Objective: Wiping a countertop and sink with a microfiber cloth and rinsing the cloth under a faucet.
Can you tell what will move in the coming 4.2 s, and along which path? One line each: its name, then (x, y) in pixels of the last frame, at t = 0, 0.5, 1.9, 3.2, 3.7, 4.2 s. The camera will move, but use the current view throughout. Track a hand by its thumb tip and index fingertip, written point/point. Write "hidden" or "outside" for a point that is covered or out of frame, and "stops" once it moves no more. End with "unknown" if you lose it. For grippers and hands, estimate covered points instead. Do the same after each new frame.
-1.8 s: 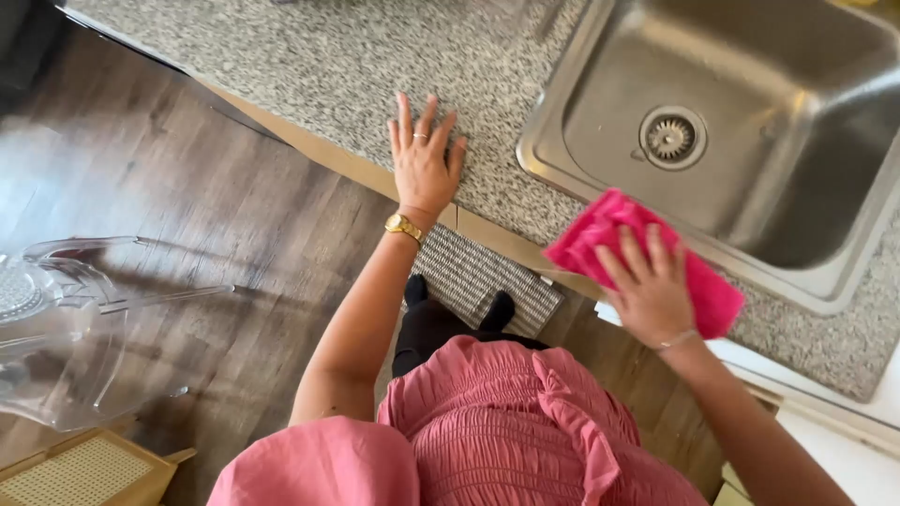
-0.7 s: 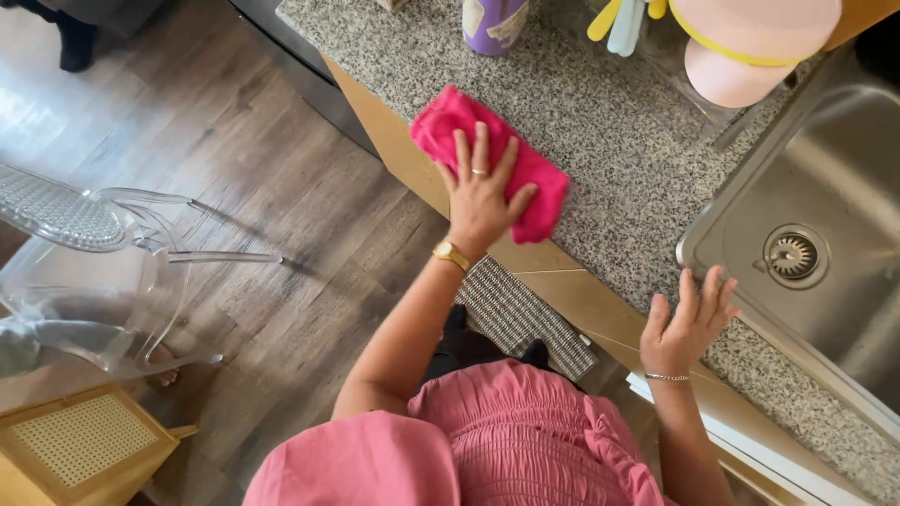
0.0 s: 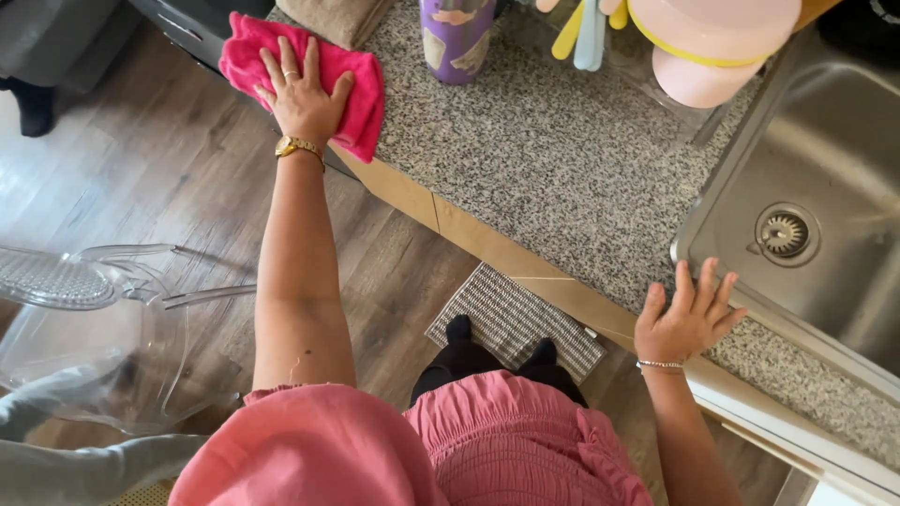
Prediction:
pink microfiber cloth: (305, 84) (463, 181) outside (773, 346) (690, 267) (727, 324)
left hand: (353, 69)/(312, 38) (522, 197)/(491, 148) (771, 310)/(756, 263) (753, 313)/(773, 279) (681, 271)/(675, 224) (732, 312)/(745, 277)
right hand: (659, 286)/(680, 262) (661, 306)/(677, 274) outside (727, 373)/(748, 339) (662, 255)/(681, 220) (687, 332)/(701, 295)

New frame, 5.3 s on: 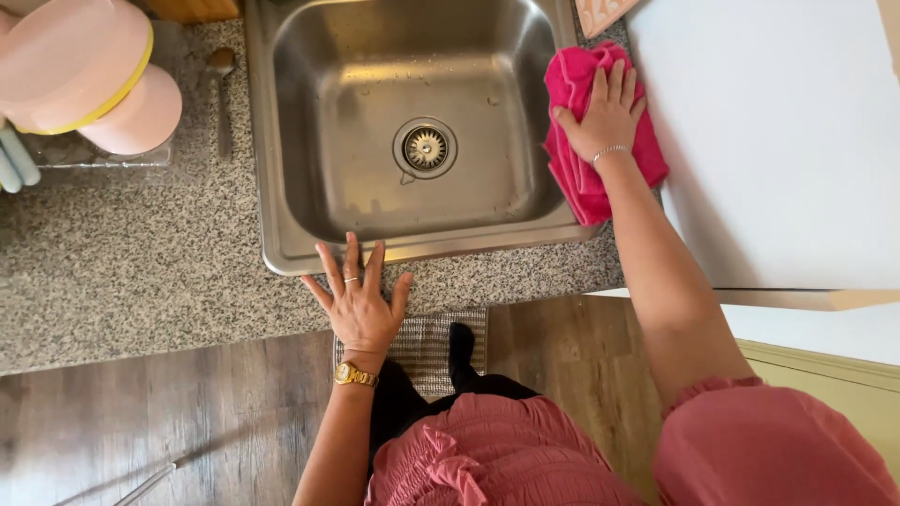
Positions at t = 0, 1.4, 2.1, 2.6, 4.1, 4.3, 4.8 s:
pink microfiber cloth: (602, 129) (384, 265) (300, 218) (290, 103) (392, 211) (400, 201) (505, 159)
left hand: (411, 275)/(381, 242) (352, 280)/(312, 250) (294, 275)/(264, 247) (296, 271)/(266, 245) (312, 262)/(277, 242) stops
right hand: (556, 106)/(603, 65) (341, 262)/(323, 230) (261, 200)/(261, 150) (265, 76)/(265, 40) (406, 225)/(383, 215) (414, 219)/(392, 207) (509, 180)/(496, 160)

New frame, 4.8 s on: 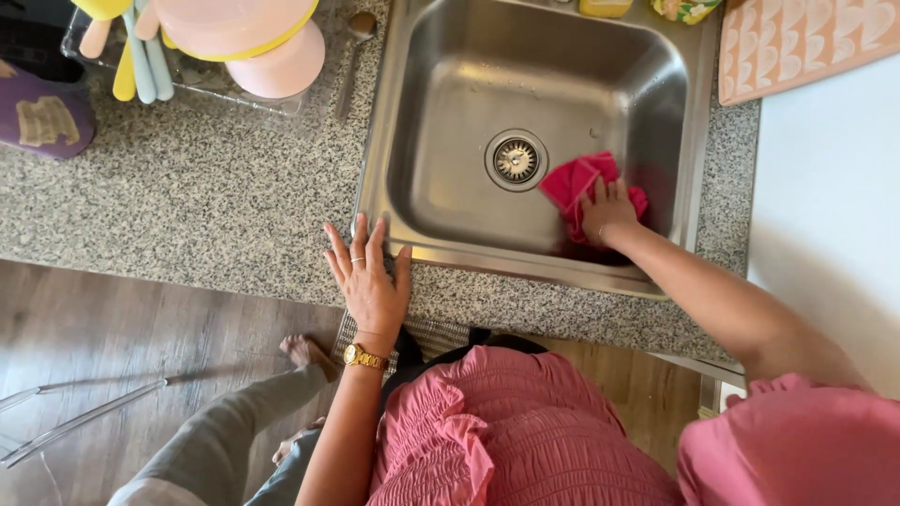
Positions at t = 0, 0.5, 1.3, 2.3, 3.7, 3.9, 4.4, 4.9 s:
pink microfiber cloth: (591, 194) (576, 129) (473, 168) (468, 159) (460, 50) (427, 65) (418, 121) (532, 49)
left hand: (410, 249)/(382, 220) (417, 249)/(383, 219) (416, 245)/(378, 215) (408, 250)/(372, 222) (400, 235)/(359, 212) (407, 231)/(369, 206) (430, 257)/(404, 218) (431, 270)/(422, 231)
right hand: (589, 215)/(580, 191) (561, 130)/(569, 99) (461, 199)/(440, 196) (486, 184)/(462, 169) (454, 58)/(463, 37) (424, 92)/(421, 56) (414, 133)/(415, 107) (545, 48)/(563, 39)

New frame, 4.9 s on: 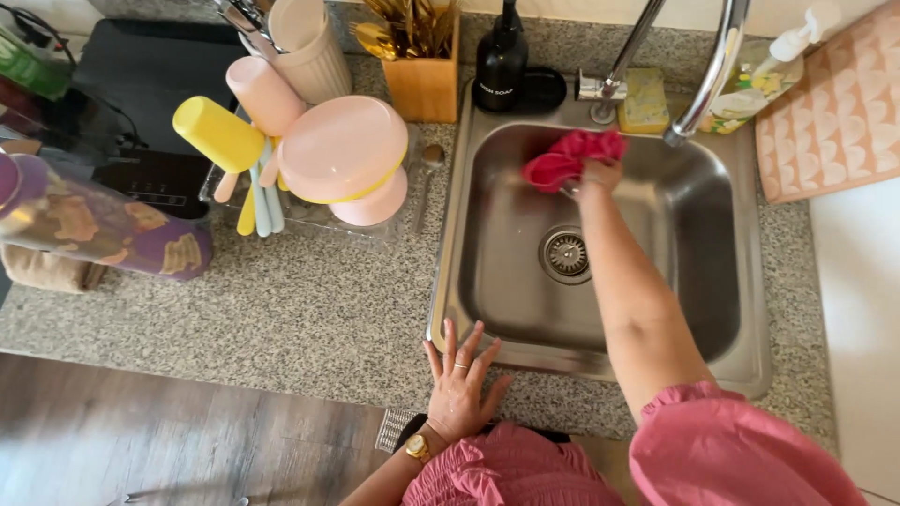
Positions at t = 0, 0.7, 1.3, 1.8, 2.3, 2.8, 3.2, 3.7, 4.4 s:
pink microfiber cloth: (574, 159) (509, 219) (599, 345) (464, 360) (324, 340) (548, 375) (535, 365) (547, 372) (547, 364)
chrome faucet handle: (591, 87) (591, 87) (591, 87) (591, 87) (591, 87) (591, 87) (591, 87) (586, 79) (572, 72)
left hand: (509, 380)/(499, 342) (552, 324)/(530, 283) (566, 360)/(550, 314) (532, 369)/(491, 326) (367, 336)/(309, 306) (593, 407)/(588, 361) (575, 365)/(563, 335) (588, 367)/(572, 337) (584, 364)/(568, 332)
right hand: (586, 158)/(601, 149) (493, 249)/(479, 227) (600, 349)/(573, 329) (560, 352)/(540, 326) (646, 339)/(631, 309) (615, 342)/(602, 316) (648, 221)/(637, 196) (578, 89)/(561, 82) (566, 75)/(569, 87)

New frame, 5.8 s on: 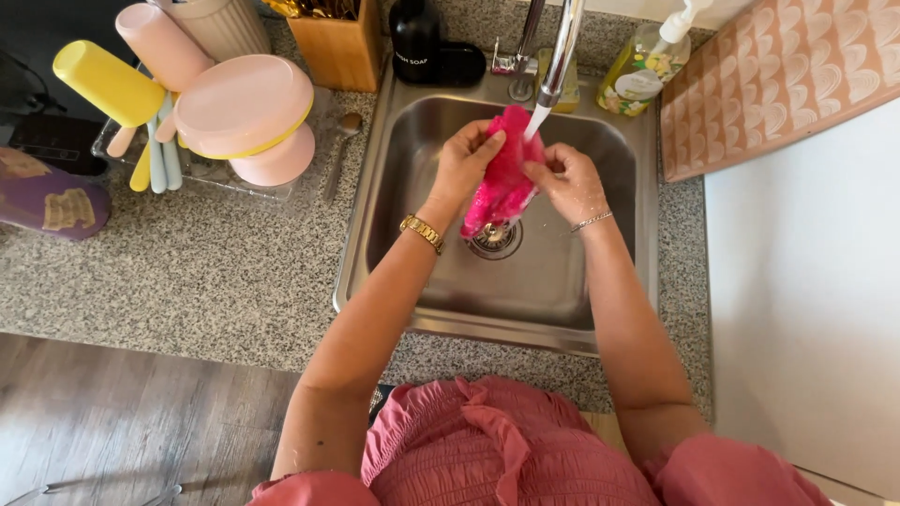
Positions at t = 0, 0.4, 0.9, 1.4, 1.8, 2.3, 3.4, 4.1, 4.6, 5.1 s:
pink microfiber cloth: (503, 171) (519, 184) (533, 153) (528, 151) (530, 157) (512, 170) (501, 161) (524, 163) (527, 153) (516, 150)
left hand: (503, 132)/(504, 126) (521, 216)/(484, 141) (515, 155)/(503, 115) (535, 193)/(516, 94) (528, 133)/(511, 126) (508, 158)/(500, 153) (480, 121)/(480, 127) (516, 175)/(503, 129) (551, 168)/(515, 104) (516, 121)/(517, 124)
right hand: (524, 168)/(535, 167) (544, 130)/(549, 130) (591, 132)/(586, 143) (562, 121)/(517, 125) (541, 122)/(525, 135) (511, 150)/(530, 148) (536, 144)/(542, 140) (564, 151)/(567, 161) (558, 121)/(526, 132) (532, 120)/(520, 116)

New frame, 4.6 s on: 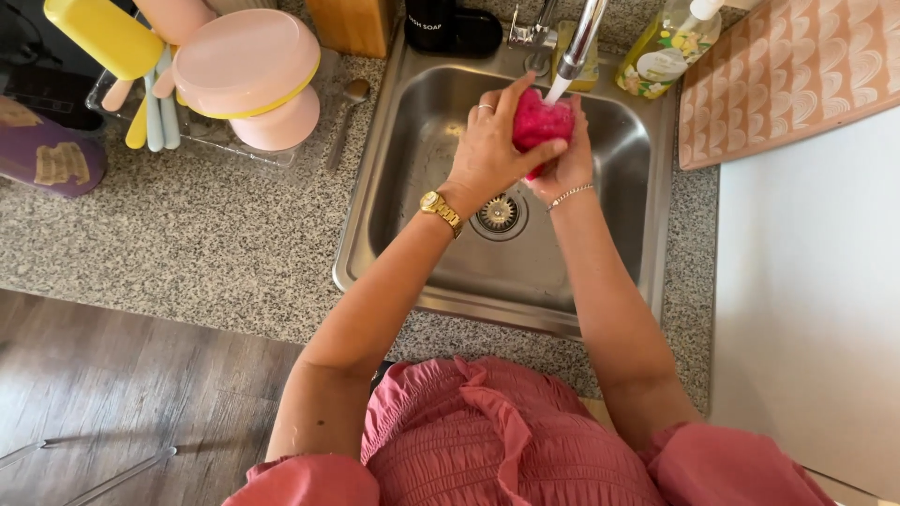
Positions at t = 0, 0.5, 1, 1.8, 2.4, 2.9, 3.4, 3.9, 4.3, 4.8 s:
pink microfiber cloth: (541, 129) (530, 126) (524, 183) (515, 177) (495, 188) (494, 191) (480, 190) (507, 207) (480, 204) (470, 221)
left hand: (566, 146)/(532, 75) (533, 93)/(533, 98) (542, 167)/(523, 152) (531, 166)/(511, 159) (501, 218)/(501, 180) (485, 169)/(485, 176) (470, 159)/(464, 168) (531, 218)/(517, 191) (470, 171)/(471, 184) (460, 186)/(470, 195)
right hand: (577, 97)/(541, 107) (549, 95)/(536, 90) (539, 58)/(528, 52) (523, 61)/(498, 2) (517, 149)/(472, 161) (503, 164)/(502, 173) (494, 159)/(495, 162) (503, 173)/(480, 173) (490, 174)/(489, 198) (462, 202)/(479, 209)

